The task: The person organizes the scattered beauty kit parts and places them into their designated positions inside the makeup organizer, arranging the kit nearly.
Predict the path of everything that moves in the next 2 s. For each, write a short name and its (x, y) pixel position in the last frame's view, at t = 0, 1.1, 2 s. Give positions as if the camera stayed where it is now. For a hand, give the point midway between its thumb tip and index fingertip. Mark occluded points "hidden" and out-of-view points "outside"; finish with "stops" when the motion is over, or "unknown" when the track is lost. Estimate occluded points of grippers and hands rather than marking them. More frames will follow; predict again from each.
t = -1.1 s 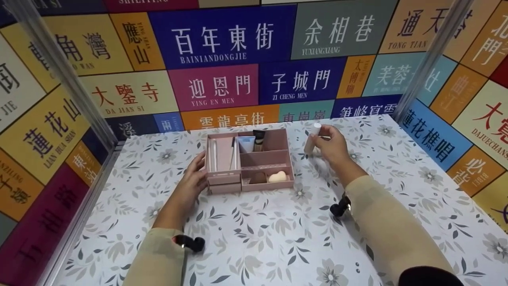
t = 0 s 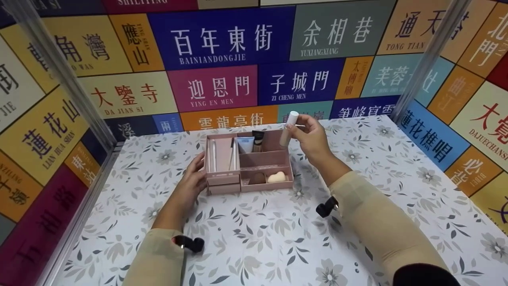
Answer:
foundation bottle with white cap: (288, 129) (278, 133) (274, 145)
right hand: (294, 118) (284, 121) (280, 134)

